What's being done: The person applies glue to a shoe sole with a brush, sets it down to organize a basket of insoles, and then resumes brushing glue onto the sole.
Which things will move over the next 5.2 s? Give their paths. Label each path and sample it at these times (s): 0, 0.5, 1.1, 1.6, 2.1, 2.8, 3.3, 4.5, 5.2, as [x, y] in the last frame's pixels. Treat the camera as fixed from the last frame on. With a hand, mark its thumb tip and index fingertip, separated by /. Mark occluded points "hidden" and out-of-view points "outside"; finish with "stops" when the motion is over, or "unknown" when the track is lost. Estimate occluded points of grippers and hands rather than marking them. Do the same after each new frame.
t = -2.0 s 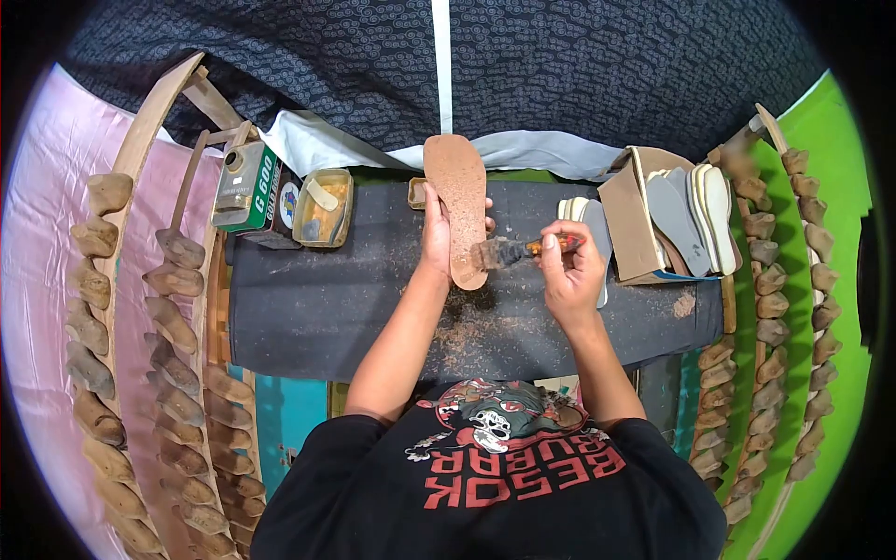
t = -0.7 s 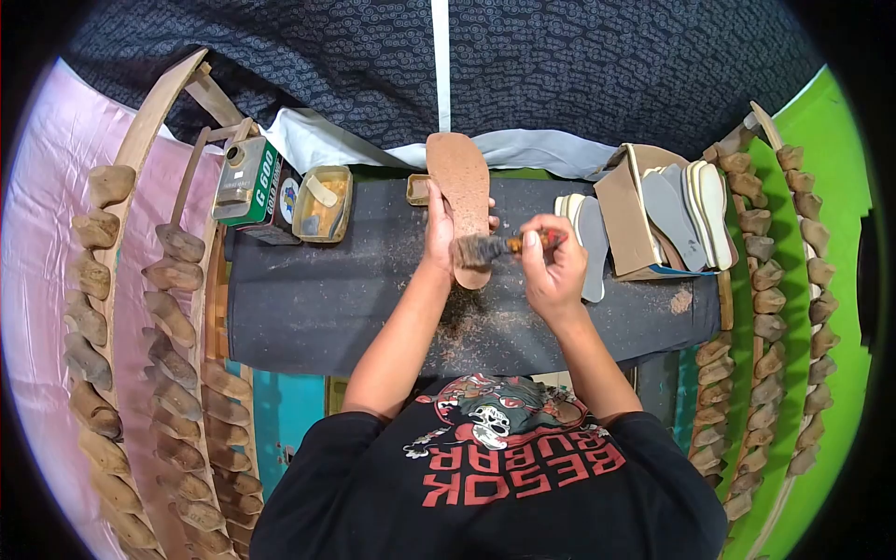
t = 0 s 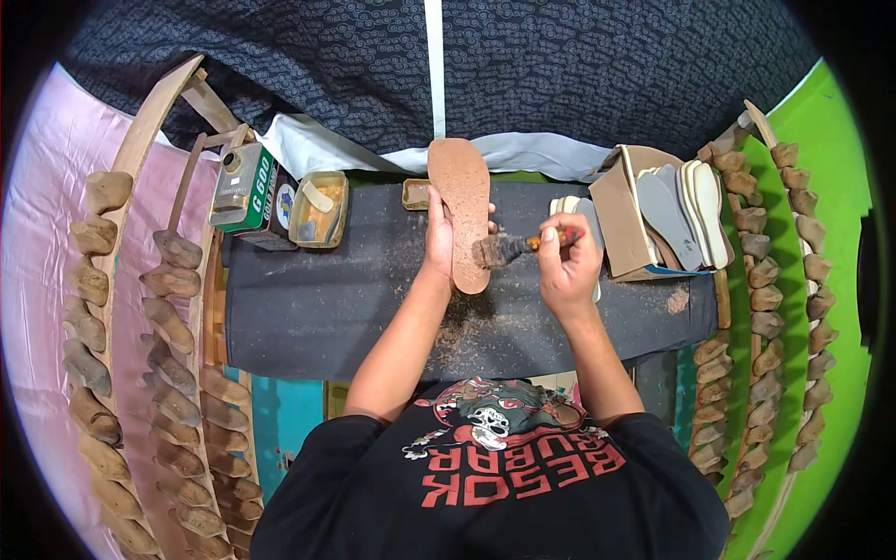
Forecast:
brown and white shoe sole: [466, 213] [471, 215] [467, 215] [471, 213] [482, 217] [479, 215] [474, 221] [471, 253] [422, 293]
glue brush with orange handle: [522, 245] [531, 245] [522, 261] [533, 256] [513, 248] [519, 247] [533, 238] [496, 215] [479, 180]
left hand: [425, 188]/[474, 186] [430, 190]/[479, 188] [430, 190]/[476, 186] [437, 189]/[482, 186] [442, 190]/[491, 190] [437, 192]/[484, 186] [432, 195]/[479, 189] [433, 231]/[481, 231] [390, 280]/[431, 276]
right hand: [545, 230]/[546, 229] [551, 231]/[556, 227] [546, 241]/[549, 239] [554, 243]/[559, 239] [532, 236]/[537, 229] [537, 235]/[543, 231] [550, 227]/[554, 226] [514, 203]/[516, 198] [495, 171]/[493, 172]

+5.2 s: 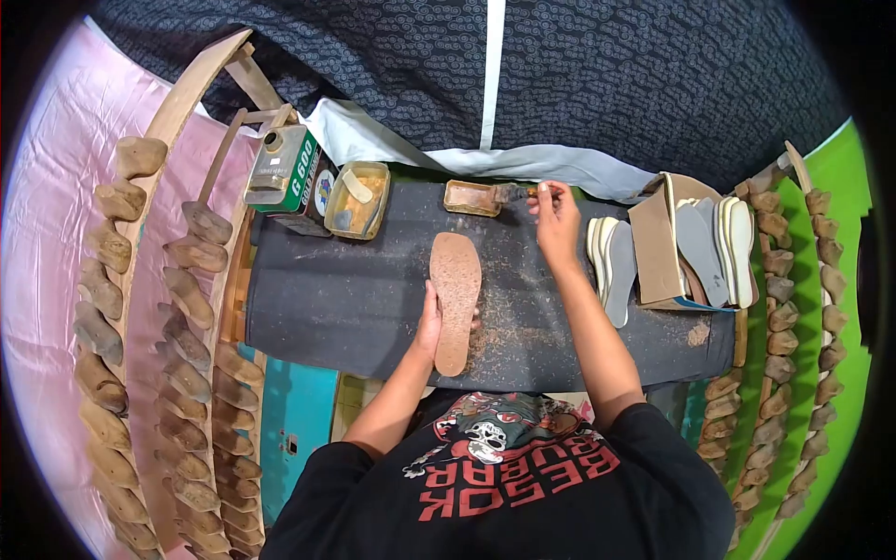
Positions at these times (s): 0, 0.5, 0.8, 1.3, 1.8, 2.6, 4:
brown and white shoe sole: [456, 298] [420, 293] [455, 285] [513, 313] [554, 290] [467, 390] [388, 540]
glue brush with orange handle: [526, 192] [499, 198] stops
left hand: [425, 281]/[467, 282] [387, 277]/[427, 276] [425, 261]/[466, 268] [490, 285]/[528, 311] [485, 283]/[526, 292] [402, 425]/[416, 409] outside/[372, 557]
right hand: [544, 185]/[541, 186] [526, 192]/[522, 198] [551, 246]/[540, 252] [573, 249]/[521, 249] [622, 237]/[580, 233] [491, 337]/[483, 350] [365, 519]/[375, 521]

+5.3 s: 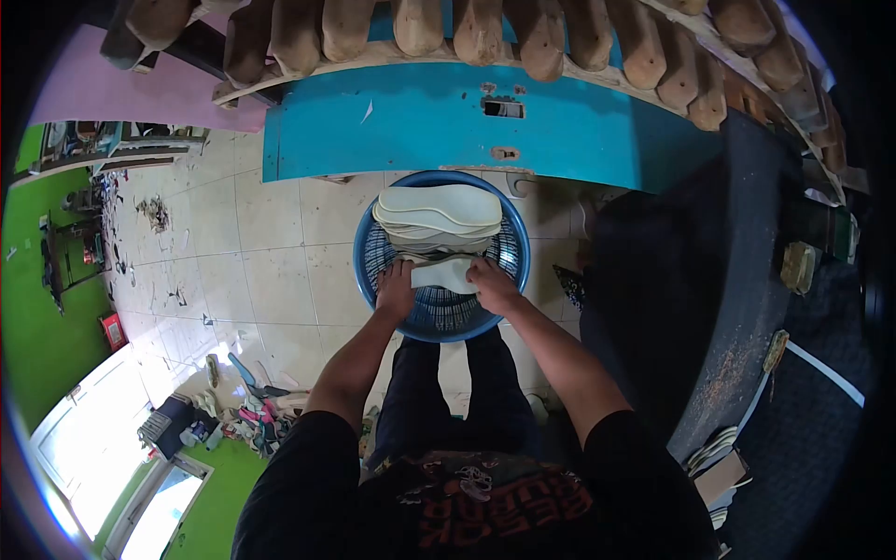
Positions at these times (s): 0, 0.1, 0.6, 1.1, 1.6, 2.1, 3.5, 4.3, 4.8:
left hand: [415, 291]/[415, 265] [413, 287]/[414, 266] [429, 292]/[414, 263] [430, 303]/[431, 270] [404, 315]/[406, 292] [416, 341]/[423, 326] [659, 413]/[666, 407] [721, 440]/[718, 437] [703, 468]/[712, 456]
right hand: [482, 290]/[471, 280] [480, 286]/[467, 276] [465, 299]/[463, 271] [462, 306]/[458, 277] [487, 337]/[484, 311] [520, 393]/[531, 372] [634, 435]/[639, 426] [705, 465]/[706, 462] [702, 469]/[706, 477]

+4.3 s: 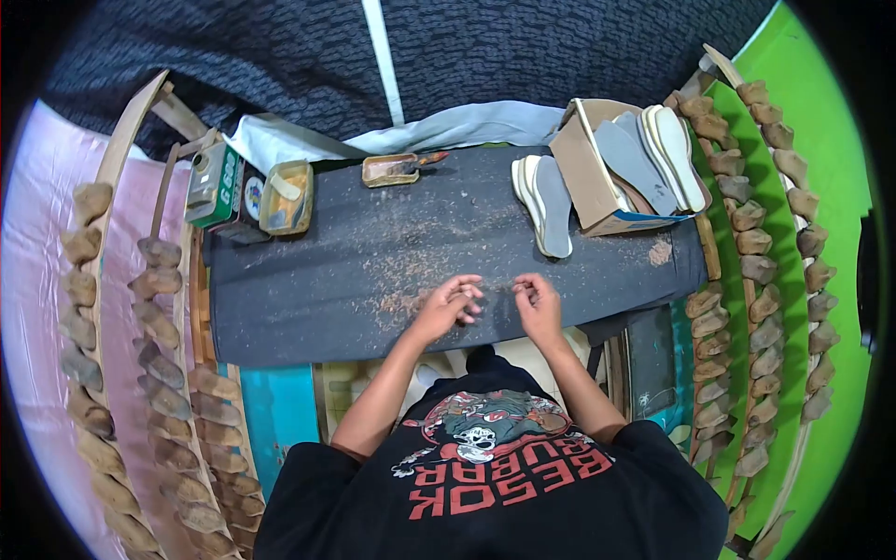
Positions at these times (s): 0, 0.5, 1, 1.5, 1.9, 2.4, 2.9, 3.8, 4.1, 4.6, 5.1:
glue brush with orange handle: [419, 162] [419, 162] [419, 162] [419, 162] [419, 162] [418, 165] [394, 163] stops
brown and grey shoe sole: [554, 204] [556, 203] [548, 200] [457, 235] [383, 236] [407, 245] [391, 254] [402, 253] stops
left hand: [470, 291]/[478, 280] [548, 244]/[540, 218] [536, 220]/[534, 210] [453, 236]/[452, 213] [387, 255]/[385, 231] [388, 255]/[408, 240] [373, 266]/[393, 251] [383, 263]/[404, 249] stops
right hand: [515, 289]/[514, 284] [548, 249]/[567, 222] [548, 245]/[564, 219] [450, 297]/[445, 266] [429, 251]/[424, 240] [426, 160]/[439, 152] [397, 143]/[394, 149] stops

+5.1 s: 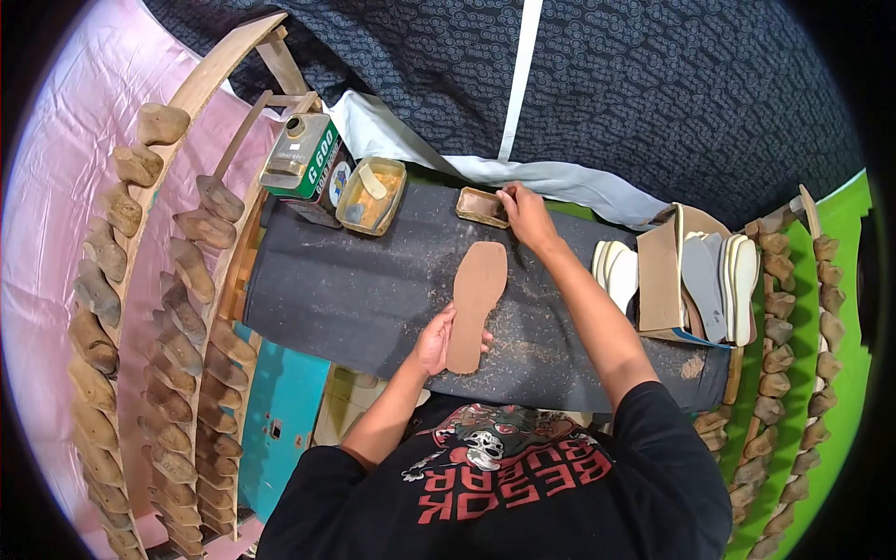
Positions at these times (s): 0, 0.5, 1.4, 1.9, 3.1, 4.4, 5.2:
glue brush with orange handle: [503, 209] [566, 229] [577, 257] [586, 250] [596, 267] [591, 255] [490, 202]
brown and grey shoe sole: [475, 302] [474, 298] [524, 303] [524, 301] [520, 303] [517, 298] [478, 300]
left hand: [454, 308]/[478, 299] [454, 299]/[487, 295] [504, 299]/[534, 305] [503, 300]/[530, 302] [497, 301]/[526, 304] [493, 295]/[528, 304] [454, 305]/[490, 307]
right hand: [502, 191]/[509, 193] [596, 225]/[581, 224] [600, 249]/[591, 248] [603, 245]/[597, 245] [614, 252]/[605, 257] [610, 243]/[604, 246] [493, 184]/[495, 191]

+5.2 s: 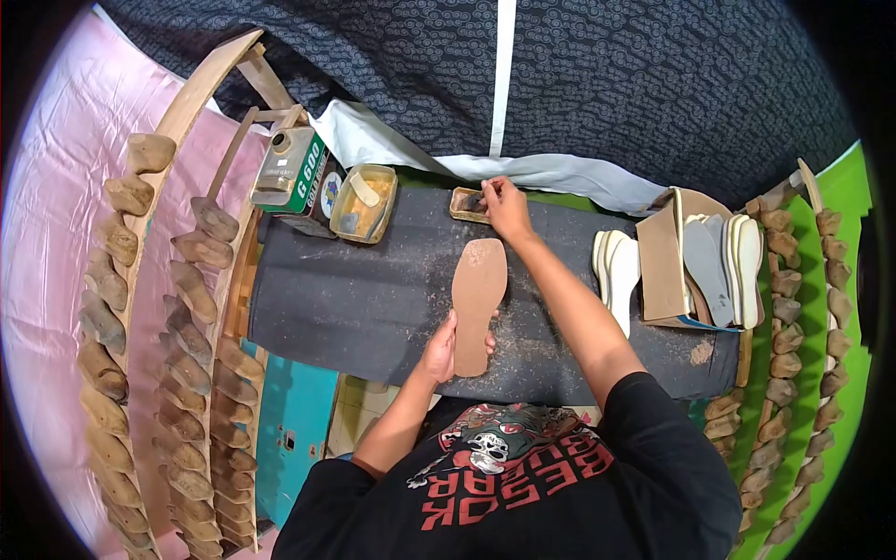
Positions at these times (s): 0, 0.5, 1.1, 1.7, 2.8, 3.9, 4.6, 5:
glue brush with orange handle: [482, 202] [500, 202] [500, 203] [537, 239] [571, 271] [558, 255] [539, 251] [531, 255]
brown and grey shoe sole: [476, 302] [475, 296] [473, 295] [491, 287] [507, 292] [513, 294] [508, 291] [506, 292]
left hand: [452, 308]/[489, 308] [451, 300]/[490, 300] [449, 300]/[488, 301] [467, 287]/[505, 288] [483, 291]/[523, 302] [490, 290]/[528, 305] [485, 287]/[522, 301] [481, 288]/[516, 300]
right hand: [484, 183]/[487, 189] [504, 186]/[510, 189] [498, 181]/[508, 183] [567, 223]/[556, 226] [587, 258]/[585, 262] [573, 247]/[570, 249] [550, 243]/[553, 242] [540, 246]/[544, 244]

